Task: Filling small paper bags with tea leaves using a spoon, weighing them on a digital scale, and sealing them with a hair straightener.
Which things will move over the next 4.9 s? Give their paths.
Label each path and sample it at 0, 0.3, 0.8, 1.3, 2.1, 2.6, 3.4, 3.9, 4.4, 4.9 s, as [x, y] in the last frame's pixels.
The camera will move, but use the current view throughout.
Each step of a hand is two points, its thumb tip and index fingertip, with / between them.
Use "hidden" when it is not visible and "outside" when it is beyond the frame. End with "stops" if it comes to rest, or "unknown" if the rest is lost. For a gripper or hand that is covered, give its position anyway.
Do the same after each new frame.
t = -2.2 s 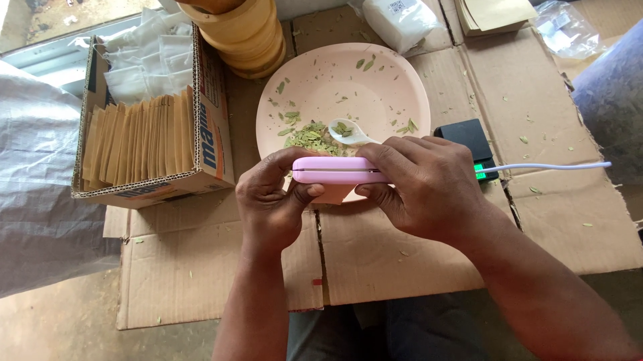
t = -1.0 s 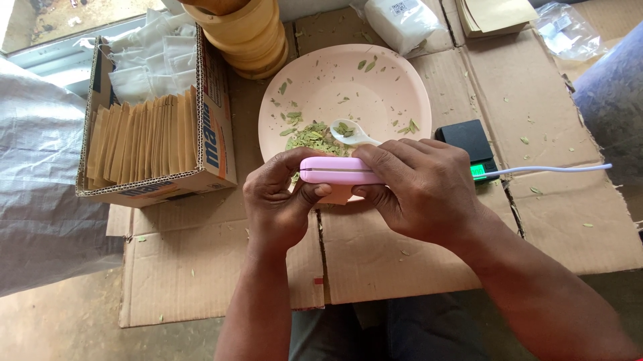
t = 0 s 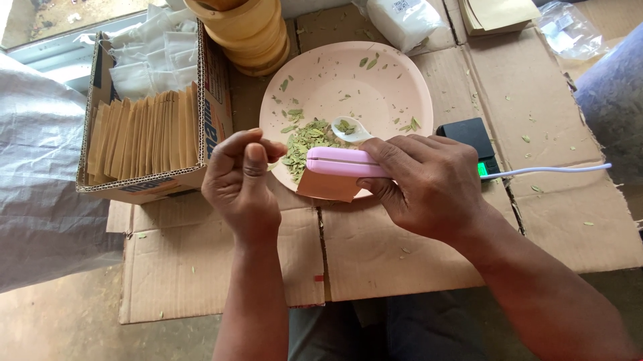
pink hair straightener: [366, 163] [364, 164] [365, 163] [365, 163] [374, 156] [374, 157] [375, 156] [374, 156] [374, 157] [452, 76]
brown paper pouch: [329, 187] [327, 187] [328, 186] [327, 186] [338, 180] [341, 181] [342, 180] [341, 181] [341, 181] [334, 158]
left hand: [255, 145]/[259, 135] [254, 144]/[260, 136] [259, 143]/[265, 136] [267, 143]/[273, 137] [324, 173]/[328, 159] [333, 175]/[329, 171] [334, 174]/[331, 168] [334, 174]/[332, 166] [335, 175]/[332, 166] [321, 163]/[318, 166]
right hand: [357, 172]/[362, 145] [356, 173]/[362, 145] [355, 173]/[362, 143] [355, 174]/[364, 145] [364, 164]/[373, 139] [363, 166]/[374, 141] [364, 166]/[373, 140] [363, 167]/[373, 142] [364, 166]/[374, 141] [439, 92]/[451, 61]

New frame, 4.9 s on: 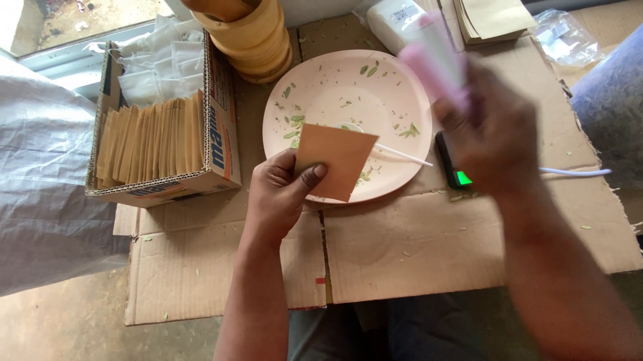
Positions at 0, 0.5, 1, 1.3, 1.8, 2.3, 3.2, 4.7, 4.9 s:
pink hair straightener: [449, 82] [501, 95] [506, 108] stops
brown paper pouch: [336, 161] [304, 140] [306, 138] [306, 136] [329, 162] [327, 167] [124, 96] [167, 128] [170, 129]
left hand: [323, 166]/[321, 169] [295, 148]/[298, 138] [303, 140]/[297, 132] [308, 141]/[299, 132] [302, 142]/[294, 125] [299, 141]/[303, 119] [87, 120]/[78, 116] [160, 155]/[157, 143] [164, 158]/[164, 145]
right hand: [437, 97]/[449, 68] [479, 100]/[511, 86] [383, 132]/[383, 105] [334, 149]/[333, 124] [358, 150]/[344, 132] [359, 151]/[345, 133] [362, 146]/[359, 116] [360, 152]/[355, 122] [360, 152]/[354, 125]

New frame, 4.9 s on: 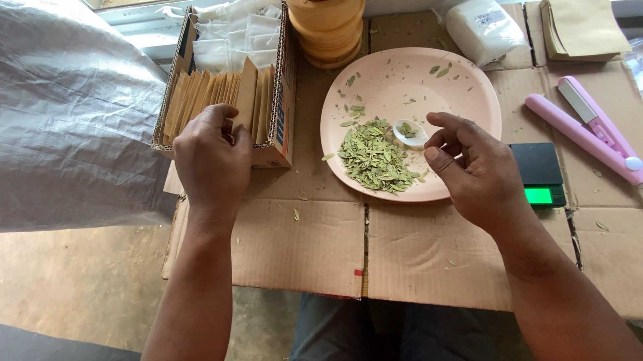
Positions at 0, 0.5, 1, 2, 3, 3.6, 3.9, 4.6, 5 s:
left hand: [234, 125]/[236, 112] [241, 69]/[238, 63] [242, 80]/[251, 77] [264, 87]/[256, 69] [299, 117]/[271, 67] [301, 117]/[271, 66] [301, 117]/[270, 67] [206, 42]/[198, 19] [214, 70]/[214, 41]
right hand: [430, 150]/[428, 122] [432, 149]/[432, 119] [431, 149]/[429, 122] [430, 151]/[429, 121] [432, 152]/[430, 122] [432, 150]/[431, 120] [432, 152]/[430, 122] [428, 159]/[424, 128] [427, 169]/[425, 138]

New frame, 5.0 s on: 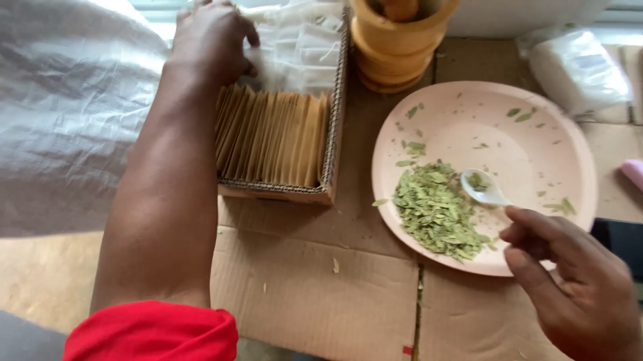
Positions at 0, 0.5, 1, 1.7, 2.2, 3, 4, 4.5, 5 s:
white tea bag: hidden [253, 24] [439, 138] [505, 209] [494, 197] [510, 209] stops
left hand: [252, 77]/[257, 43] [231, 20]/[209, 19] [432, 121]/[434, 105] [509, 213]/[497, 187] [489, 196]/[485, 189] [511, 210]/[506, 206] stops
right hand: [513, 249]/[513, 208] [521, 246]/[518, 208] [559, 239]/[564, 208] [536, 228]/[561, 198] outside outside outside outside outside

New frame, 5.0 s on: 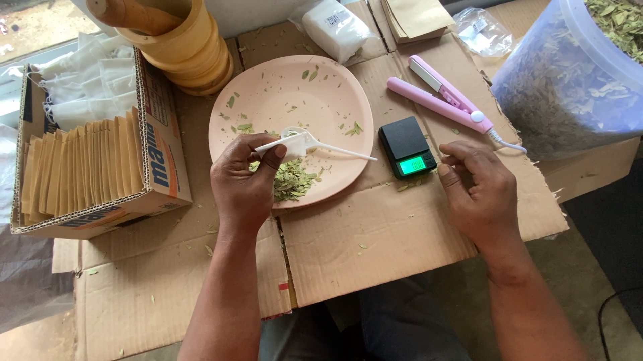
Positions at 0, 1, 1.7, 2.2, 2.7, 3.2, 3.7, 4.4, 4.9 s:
white tea bag: [289, 146] [317, 162] [402, 120] [401, 128] stops
left hand: [285, 144]/[280, 142] [316, 162]/[311, 155] [299, 151]/[295, 146] [300, 152]/[295, 145] [300, 152]/[298, 145] stops
right hand: [446, 158]/[442, 145] [332, 163]/[333, 120] [414, 110]/[413, 79] [442, 92]/[445, 73] [447, 89]/[449, 75] stops

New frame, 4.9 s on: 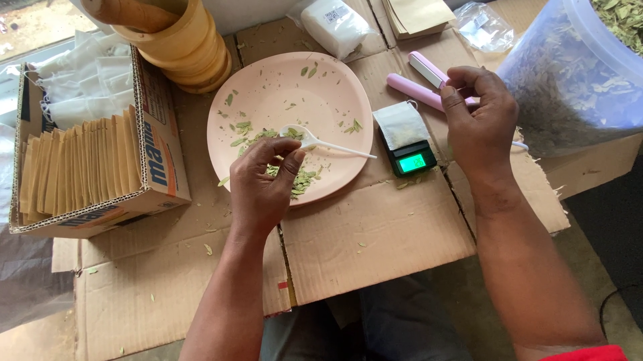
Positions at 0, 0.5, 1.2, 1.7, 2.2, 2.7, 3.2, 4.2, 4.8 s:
white tea bag: [401, 125] [399, 125] [397, 116] [286, 141] [280, 146] [262, 148] [275, 155] [283, 160] [284, 160]
white plastic spoon: [328, 145] [328, 145] [328, 145] [328, 145] [328, 145] [324, 136] [333, 113] [324, 122] [326, 120]
left hand: [302, 148]/[299, 145] [300, 149]/[297, 145] [298, 151]/[296, 145] [293, 156]/[267, 119] [276, 144]/[259, 132] [253, 140]/[248, 129] [263, 148]/[264, 124] [270, 149]/[274, 124] [273, 151]/[275, 123]
right hand: [448, 85]/[449, 73] [421, 90]/[427, 80] [401, 86]/[412, 68] [306, 125]/[302, 99] [328, 137]/[326, 120] [336, 141]/[334, 135] [357, 111]/[346, 102] [345, 112]/[332, 108] [346, 113]/[334, 104]

